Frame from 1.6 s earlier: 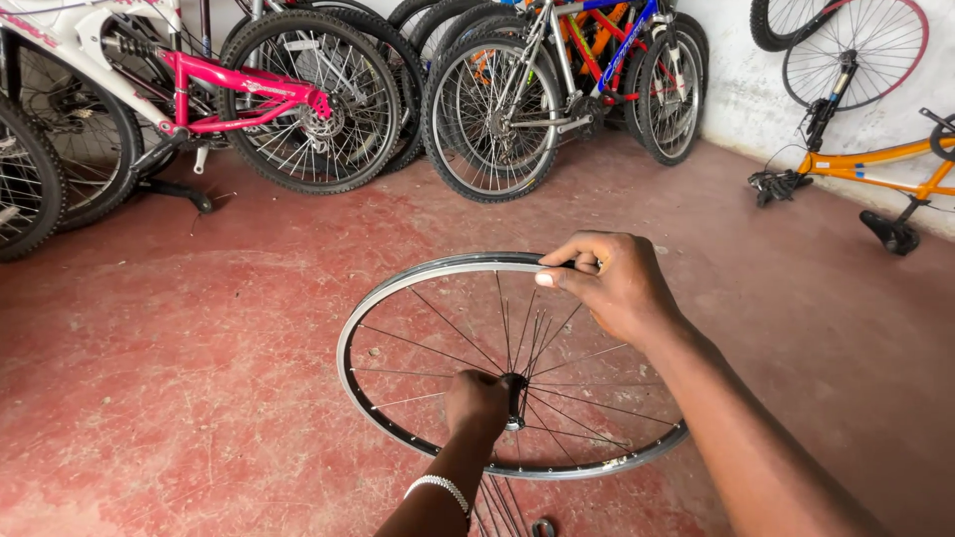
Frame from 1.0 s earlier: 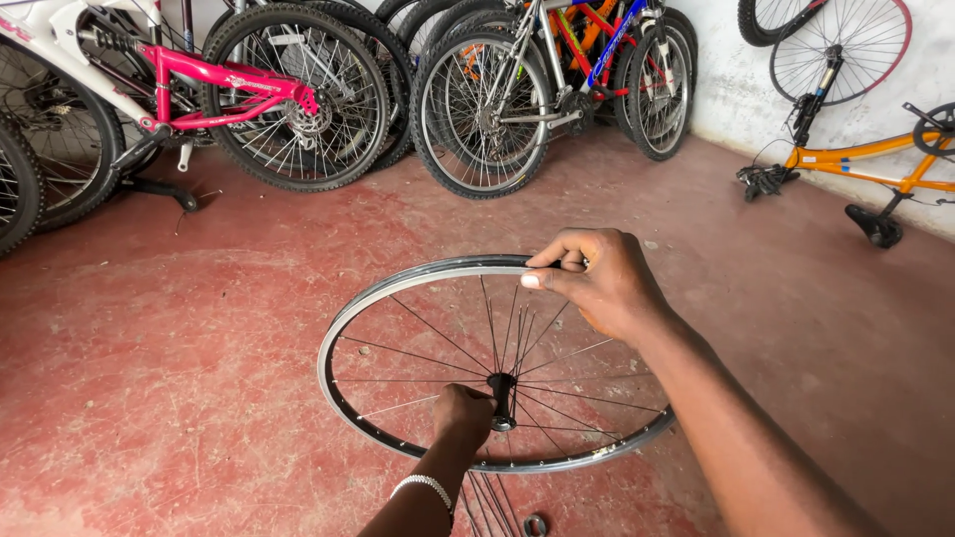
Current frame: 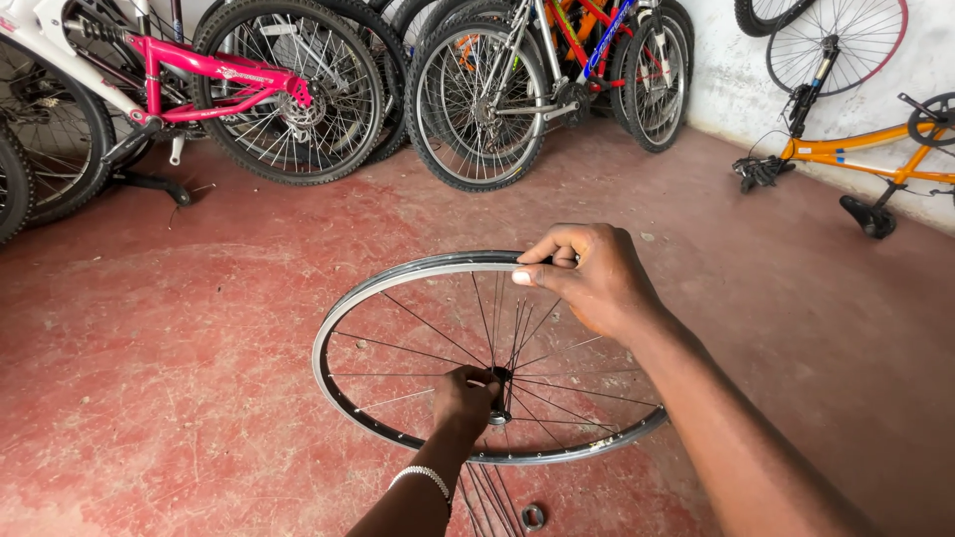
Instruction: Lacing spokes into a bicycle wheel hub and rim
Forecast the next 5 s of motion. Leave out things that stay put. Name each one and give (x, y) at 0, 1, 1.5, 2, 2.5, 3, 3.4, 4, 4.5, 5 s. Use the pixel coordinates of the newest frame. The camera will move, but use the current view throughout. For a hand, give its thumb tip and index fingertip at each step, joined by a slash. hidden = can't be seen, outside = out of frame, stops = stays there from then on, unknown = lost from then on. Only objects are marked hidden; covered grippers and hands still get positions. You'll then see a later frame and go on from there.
left hand: (495, 388)/(495, 385) (487, 381)/(489, 374) (492, 376)/(486, 371) (492, 371)/(509, 382) (487, 383)/(511, 377) (513, 380)/(500, 389) (502, 380)/(484, 404) (499, 392)/(495, 385) (491, 388)/(498, 384) (538, 321)/(541, 326)
right hand: (524, 281)/(526, 269) (527, 276)/(527, 263) (524, 275)/(526, 264) (529, 274)/(529, 260) (531, 272)/(533, 261) (532, 270)/(532, 259) (530, 267)/(530, 256) (531, 267)/(528, 256) (537, 264)/(534, 254) (537, 258)/(535, 254)

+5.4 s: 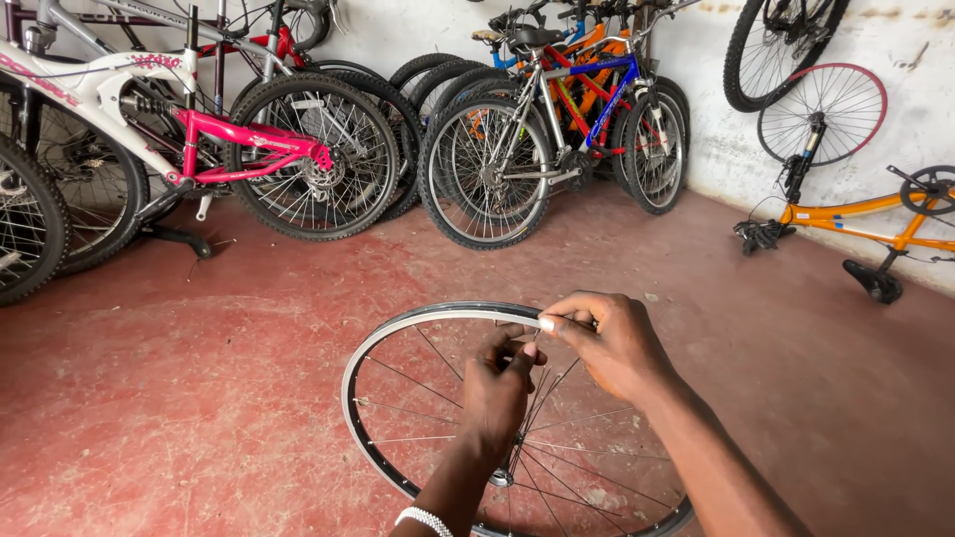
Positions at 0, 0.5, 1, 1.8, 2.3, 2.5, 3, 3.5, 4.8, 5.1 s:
left hand: (532, 350)/(533, 332) (536, 339)/(540, 332) (536, 345)/(542, 333) (550, 340)/(534, 337) (534, 332)/(541, 339) (546, 338)/(539, 334) (541, 335)/(554, 333) (547, 333)/(537, 326) (546, 332)/(541, 334) (536, 334)/(548, 341)

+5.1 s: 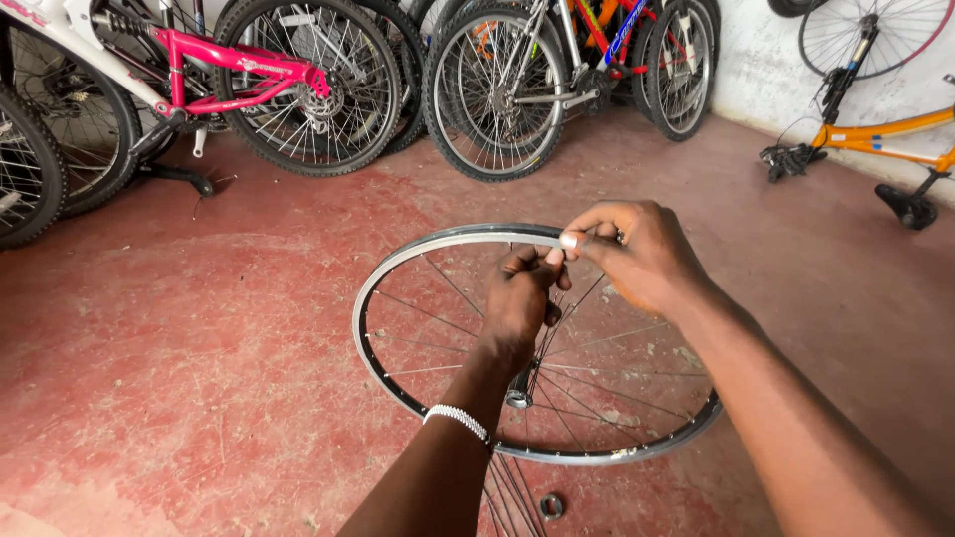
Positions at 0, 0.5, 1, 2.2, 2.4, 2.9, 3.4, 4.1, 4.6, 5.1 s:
left hand: (555, 251)/(567, 258) (553, 250)/(565, 258) (579, 255)/(560, 250) (559, 251)/(568, 254) (558, 251)/(568, 256) (567, 250)/(555, 249) (555, 250)/(567, 255) (566, 252)/(558, 254) (564, 250)/(569, 255) (513, 291)/(516, 305)
right hand: (578, 244)/(568, 246) (576, 247)/(568, 247) (578, 245)/(570, 235) (577, 241)/(571, 240) (577, 242)/(571, 243) (575, 237)/(570, 232) (576, 239)/(570, 235) (566, 242)/(558, 239) (580, 238)/(572, 237) (596, 241)/(587, 232)

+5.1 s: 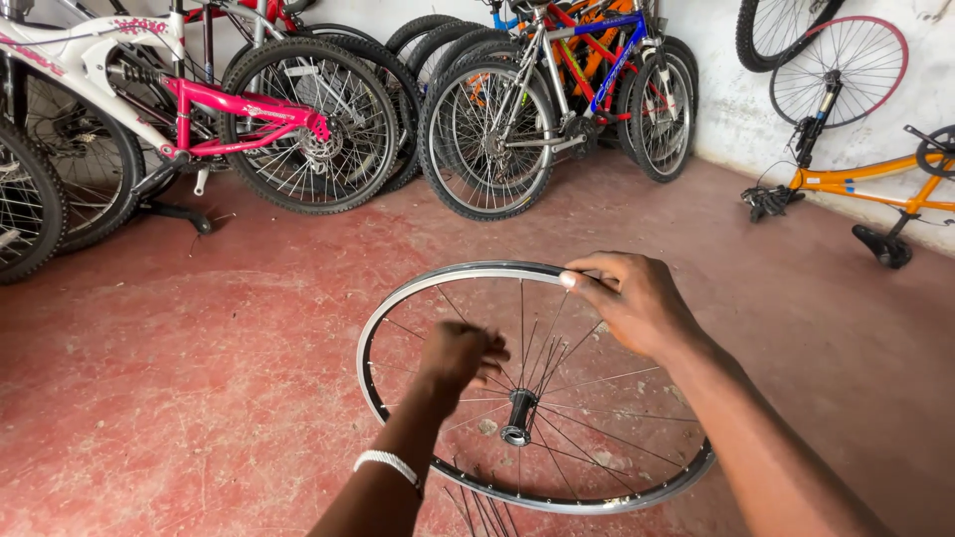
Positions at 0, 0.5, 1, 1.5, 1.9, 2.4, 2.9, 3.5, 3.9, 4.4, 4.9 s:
bicycle wheel with silver rim and black hub: (531, 394) (530, 393) (518, 396) (511, 400) (525, 396) (536, 394) stops
left hand: (497, 332)/(501, 346) (513, 426)/(512, 420) (513, 411)/(501, 423) (506, 414)/(501, 416) (505, 386)/(506, 386) (501, 304)/(504, 291) (500, 294)/(502, 291) (502, 296)/(504, 293) (498, 291)/(505, 292) (493, 278)/(506, 289) (478, 267)/(505, 289)
right hand: (574, 286)/(565, 278) (584, 291)/(578, 273) (566, 295)/(558, 283) (551, 302)/(545, 289) (574, 297)/(568, 281) (597, 298)/(594, 284) (595, 295)/(590, 286) (598, 297)/(596, 287) (604, 297)/(601, 288) (610, 289)/(603, 291) (623, 285)/(619, 294)

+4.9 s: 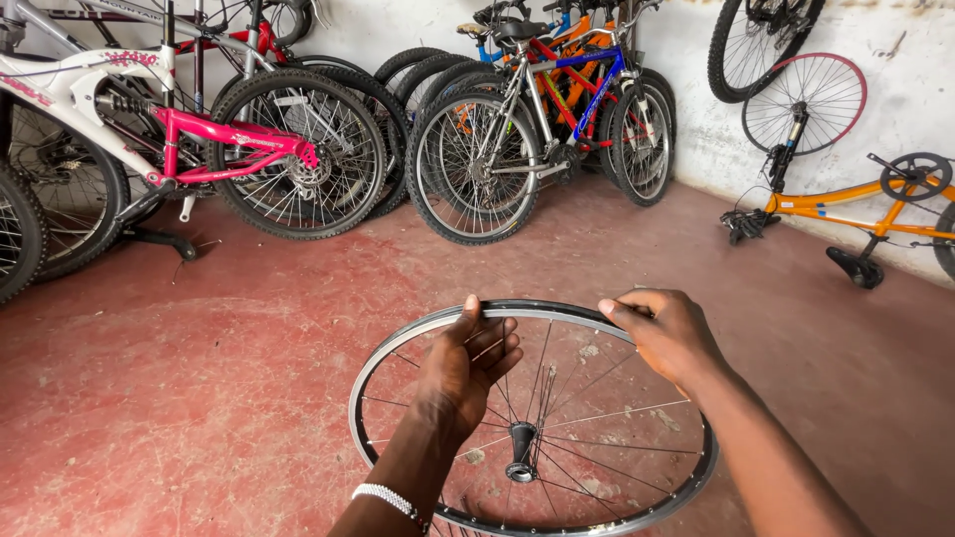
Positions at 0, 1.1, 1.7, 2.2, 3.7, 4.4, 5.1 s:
bicycle wheel with silver rim and black hub: (530, 422) (499, 411) (490, 418) (483, 415) (489, 416) stops
left hand: (468, 295)/(495, 316) (506, 296)/(513, 323) (514, 304)/(532, 325) (505, 302)/(522, 319) (531, 309)/(528, 305) (532, 312)/(531, 307) (518, 303)/(536, 331)
right hand: (611, 310)/(607, 319) (588, 296)/(571, 301) (589, 299)/(575, 298) (585, 296)/(575, 288) (546, 299)/(550, 307) (549, 303)/(552, 305) (554, 318)/(558, 323)

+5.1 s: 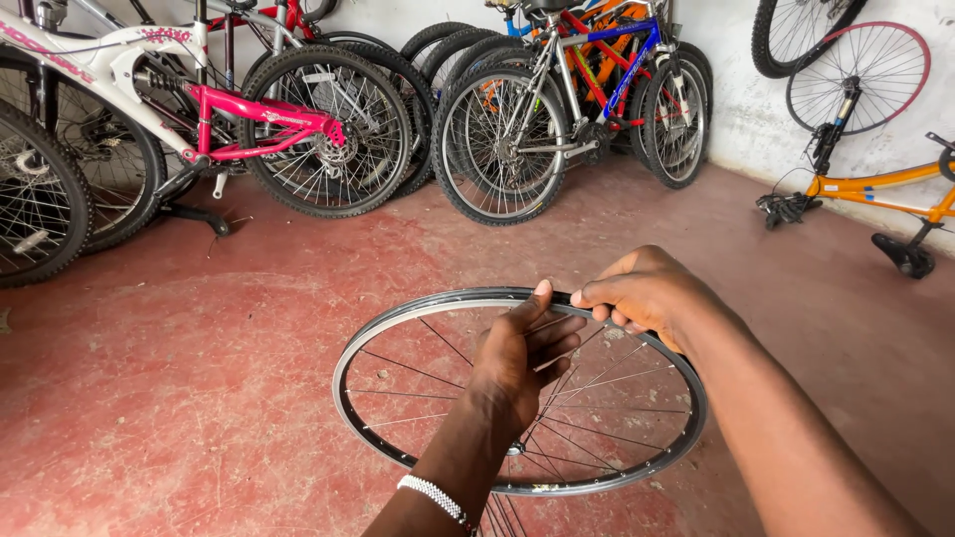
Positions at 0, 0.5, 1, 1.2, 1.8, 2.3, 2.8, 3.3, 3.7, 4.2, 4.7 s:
left hand: (548, 285)/(565, 314) (565, 300)/(571, 321) (580, 302)/(585, 319) (575, 296)/(580, 314) (538, 316)/(547, 303) stops
right hand: (585, 301)/(588, 306) (587, 314)/(595, 314) (588, 305)/(605, 306) (594, 306)/(604, 306) (577, 306)/(570, 295) (572, 307)/(556, 292) stops

